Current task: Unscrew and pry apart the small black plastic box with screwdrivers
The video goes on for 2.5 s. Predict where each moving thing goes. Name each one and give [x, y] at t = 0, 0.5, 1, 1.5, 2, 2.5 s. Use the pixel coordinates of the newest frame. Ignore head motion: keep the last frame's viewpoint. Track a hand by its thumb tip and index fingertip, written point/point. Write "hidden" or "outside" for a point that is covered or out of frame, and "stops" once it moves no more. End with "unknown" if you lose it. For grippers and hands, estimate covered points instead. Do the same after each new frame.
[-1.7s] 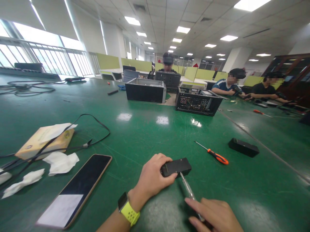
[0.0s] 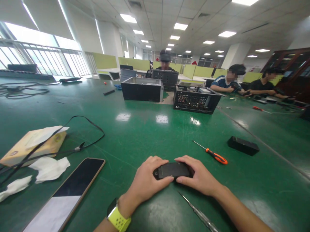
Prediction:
small black plastic box: [173, 171] [224, 139] stops
small black plastic box: [243, 146] [243, 146] [243, 146] [252, 146] [178, 169] [177, 169]
left hand: [172, 178]/[171, 164] [167, 167]/[163, 155] [165, 165]/[163, 157] [165, 165]/[164, 157] [174, 181]/[171, 159] [172, 176]/[170, 164]
right hand: [176, 182]/[175, 164] [225, 142]/[232, 142] [242, 147]/[245, 145] [251, 145]/[258, 145] [183, 178]/[179, 162] [233, 143]/[229, 145]

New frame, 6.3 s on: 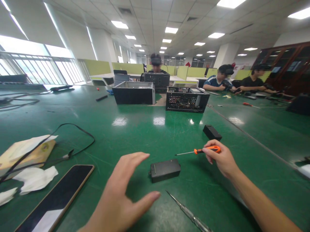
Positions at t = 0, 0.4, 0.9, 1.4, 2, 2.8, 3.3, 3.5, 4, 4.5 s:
orange and black screwdriver: [201, 151] [197, 152] [187, 141] [188, 142] [185, 145] [182, 154] [175, 153] [180, 159] [192, 141] [189, 155]
left hand: [156, 188]/[150, 157] [157, 178]/[156, 165] [157, 177]/[156, 167] [157, 176]/[155, 166] [157, 176]/[155, 166] [157, 176]/[155, 166] [157, 177]/[156, 166] [157, 177]/[155, 167] [158, 179]/[157, 165] [159, 176]/[158, 166]
right hand: [203, 148]/[207, 148] [203, 144]/[202, 145] [186, 134]/[188, 135] [189, 136]/[190, 136] [191, 136]/[186, 136] [187, 137]/[190, 148] [186, 146]/[180, 141] [185, 152]/[182, 146] [197, 141]/[201, 142] [194, 198]/[201, 193]

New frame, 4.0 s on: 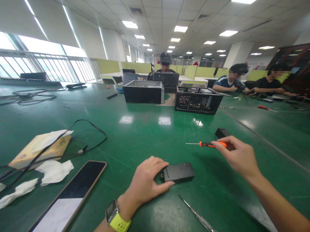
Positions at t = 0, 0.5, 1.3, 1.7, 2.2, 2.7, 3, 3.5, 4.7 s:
orange and black screwdriver: [208, 144] [205, 159] stops
clear-handled tester screwdriver: [199, 217] [199, 217] [210, 202] [198, 202] [195, 204] [189, 206] [183, 206] [186, 199] [194, 209]
right hand: [213, 145]/[216, 146] [210, 205]/[218, 200] [207, 207]/[220, 211] [190, 200]/[205, 206] [188, 200]/[201, 207] [203, 208]/[213, 219] outside outside outside

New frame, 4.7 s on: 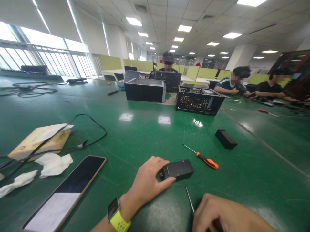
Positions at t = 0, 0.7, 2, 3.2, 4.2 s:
small black plastic box: [226, 139] [226, 139] [225, 137] [175, 174] [175, 175]
small black plastic box: [177, 170] [206, 154] [256, 150] stops
orange and black screwdriver: [204, 159] [204, 159] [204, 159] [212, 157] [213, 160]
clear-handled tester screwdriver: [192, 208] [199, 213] stops
left hand: [172, 179]/[170, 165] [174, 181]/[171, 159] [169, 173]/[171, 159] [172, 181]/[169, 169] [171, 180]/[169, 169]
right hand: outside [213, 160]/[215, 150] [226, 140]/[231, 138] [216, 152]/[212, 154] [216, 155]/[216, 157]

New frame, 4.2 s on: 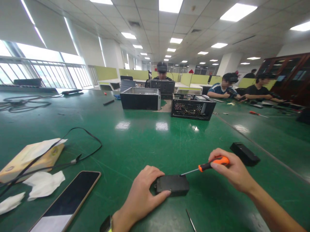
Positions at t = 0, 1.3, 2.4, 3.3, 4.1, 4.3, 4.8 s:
orange and black screwdriver: [207, 166] [192, 170] [186, 170] [200, 167] stops
clear-handled tester screwdriver: [192, 224] [192, 224] [192, 224] [190, 227] [188, 217] [190, 218] [192, 219]
right hand: [209, 162]/[210, 163] [192, 154]/[198, 163] [194, 161]/[190, 156] outside [182, 211]/[186, 221] [184, 210]/[191, 219] [181, 194]/[189, 204]

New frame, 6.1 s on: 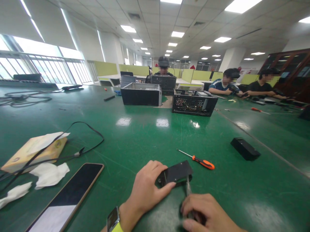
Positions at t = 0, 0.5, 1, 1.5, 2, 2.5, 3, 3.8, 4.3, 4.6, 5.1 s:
small black plastic box: [175, 174] [175, 177] [178, 176] [232, 144] [227, 141] [227, 141] [227, 141] [227, 141] [227, 141] [227, 141] hidden
small black plastic box: [245, 149] [245, 149] [245, 149] [245, 149] [246, 143] [242, 134] [173, 173] stops
orange and black screwdriver: [200, 161] [200, 161] [200, 161] [200, 161] [200, 161] [200, 161] [199, 159] [214, 153] [207, 155] [205, 152] [193, 146]
clear-handled tester screwdriver: [189, 195] [196, 191] [195, 197] stops
left hand: [171, 184]/[169, 172] [172, 185]/[169, 172] [170, 184]/[168, 167] [165, 174]/[163, 157] [163, 174]/[163, 157] [165, 175]/[165, 158] [167, 180]/[166, 166] [167, 179]/[167, 168] stops
right hand: [186, 224]/[186, 225] [185, 204]/[193, 215] [181, 188]/[178, 171] [228, 145]/[238, 149] [240, 141]/[249, 142] [240, 141]/[250, 137] [194, 163]/[193, 154] [224, 147]/[218, 146] [216, 150]/[211, 149] [211, 146]/[208, 146] [191, 141]/[192, 140]

